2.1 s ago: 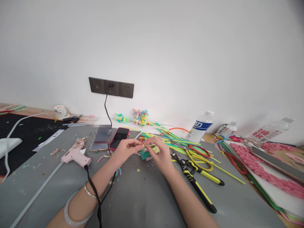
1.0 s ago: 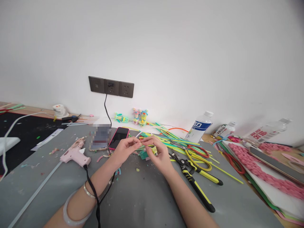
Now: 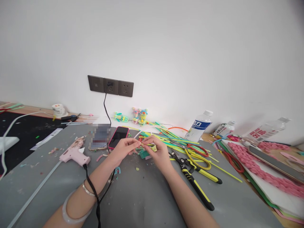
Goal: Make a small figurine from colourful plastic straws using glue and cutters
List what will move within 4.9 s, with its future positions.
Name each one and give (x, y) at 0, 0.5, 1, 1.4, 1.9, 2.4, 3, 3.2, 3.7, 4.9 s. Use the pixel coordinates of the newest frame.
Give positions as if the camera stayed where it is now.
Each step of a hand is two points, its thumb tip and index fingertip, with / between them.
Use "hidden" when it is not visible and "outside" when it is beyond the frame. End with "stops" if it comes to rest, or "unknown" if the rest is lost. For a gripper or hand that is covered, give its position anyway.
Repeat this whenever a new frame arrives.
yellow, teal and pink figurine: (147, 151) (147, 151) (147, 151) (147, 151) (147, 151) (148, 153) (142, 148) (139, 142) (134, 137) (138, 149)
tiny yellow pipe cleaner piece: (142, 143) (142, 144) (135, 158) (136, 164) stops
left hand: (142, 141)/(141, 148) (143, 142)/(140, 148) (135, 133)/(135, 141) (136, 135)/(136, 142) (141, 145)/(143, 148) (143, 150)/(145, 149) (145, 147)/(146, 150) (140, 141)/(141, 141) (132, 132)/(133, 131) (137, 138)/(131, 133)
right hand: (143, 144)/(144, 146) (144, 144)/(143, 147) (135, 156)/(135, 158) (136, 161)/(137, 165) (157, 139)/(157, 142) (155, 141)/(157, 135) (156, 136)/(152, 129) (155, 137)/(153, 133) (139, 151)/(136, 150) (146, 141)/(142, 138)

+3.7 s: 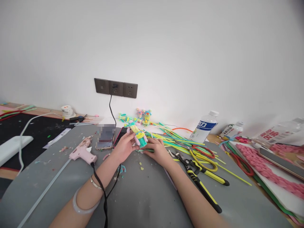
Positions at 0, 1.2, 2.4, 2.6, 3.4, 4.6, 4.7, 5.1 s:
yellow, teal and pink figurine: (140, 137) (143, 149) (141, 150) (140, 151) (137, 144) (141, 148) stops
pink hot glue gun: (82, 152) (82, 152) (82, 152) (79, 152) (149, 138) (167, 166) stops
left hand: (137, 132)/(138, 131) (141, 138)/(136, 133) unknown
right hand: (143, 151)/(141, 149) (150, 141)/(146, 138) (91, 159)/(93, 146) (77, 164)/(85, 140) (150, 139)/(137, 142) (166, 170)/(160, 177) stops

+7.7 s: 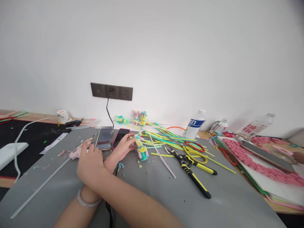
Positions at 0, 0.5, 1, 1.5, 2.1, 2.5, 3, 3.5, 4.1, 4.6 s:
tiny yellow pipe cleaner piece: (140, 166) (140, 166) (140, 166) (148, 154) (146, 155) hidden hidden hidden hidden hidden
left hand: (138, 136)/(136, 135) (136, 134)/(134, 133) (137, 135)/(135, 134) (137, 135)/(135, 134) (137, 135)/(135, 134) (136, 135)/(134, 134) (135, 134)/(133, 133) (135, 134)/(132, 132) stops
right hand: (80, 163)/(84, 143) (143, 162)/(142, 165) (143, 166)/(140, 169) (150, 152)/(149, 156) (148, 155)/(146, 158) (150, 153)/(149, 156) (139, 163)/(139, 163) (142, 160)/(140, 162) stops

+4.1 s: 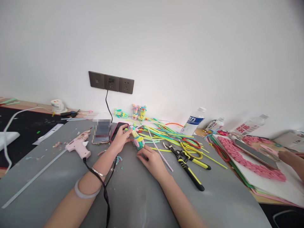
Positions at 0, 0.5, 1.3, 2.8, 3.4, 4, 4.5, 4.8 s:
tiny yellow pipe cleaner piece: (137, 155) (138, 155) (142, 149) hidden hidden hidden hidden hidden
left hand: (133, 128)/(129, 125) (133, 128)/(130, 125) (136, 129)/(133, 127) (136, 131)/(133, 128) (137, 131)/(134, 127) (141, 132)/(138, 127) (139, 131)/(136, 128) (138, 131)/(135, 128)
right hand: (139, 155)/(138, 158) (141, 155)/(138, 158) (144, 149)/(142, 151) (144, 151)/(142, 153) (145, 150)/(144, 152) (150, 145)/(150, 146) (146, 150)/(147, 149) (146, 151)/(145, 153)

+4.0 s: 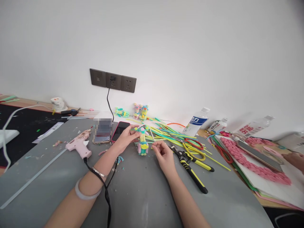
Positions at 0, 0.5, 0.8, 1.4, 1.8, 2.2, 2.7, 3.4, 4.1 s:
yellow, teal and pink figurine: (143, 144) (141, 143) (141, 142) (141, 142) (142, 142) (144, 148) (144, 152) stops
left hand: (143, 132)/(140, 127) (141, 131)/(138, 128) (140, 131)/(137, 127) (141, 132)/(139, 128) (142, 130)/(139, 127) (143, 132)/(142, 130) (145, 135)/(143, 135) (143, 135)/(141, 135) (143, 133)/(139, 138)
right hand: (153, 145)/(152, 146) (147, 151)/(149, 149) (148, 152)/(146, 154) (147, 151)/(145, 154) (168, 143)/(164, 143) (183, 144)/(186, 141) (170, 124)/(170, 121) (143, 131)/(142, 128) (142, 133)/(139, 130)

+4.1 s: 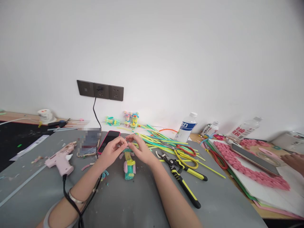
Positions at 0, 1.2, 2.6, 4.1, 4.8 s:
left hand: (128, 143)/(126, 148) (117, 137)/(117, 146) (117, 135)/(117, 135) (119, 138)/(123, 137) (126, 144)/(127, 146)
right hand: (128, 143)/(125, 140) (153, 129)/(148, 132) (150, 131)/(146, 132) (145, 134)/(140, 135) (136, 141)/(131, 143)

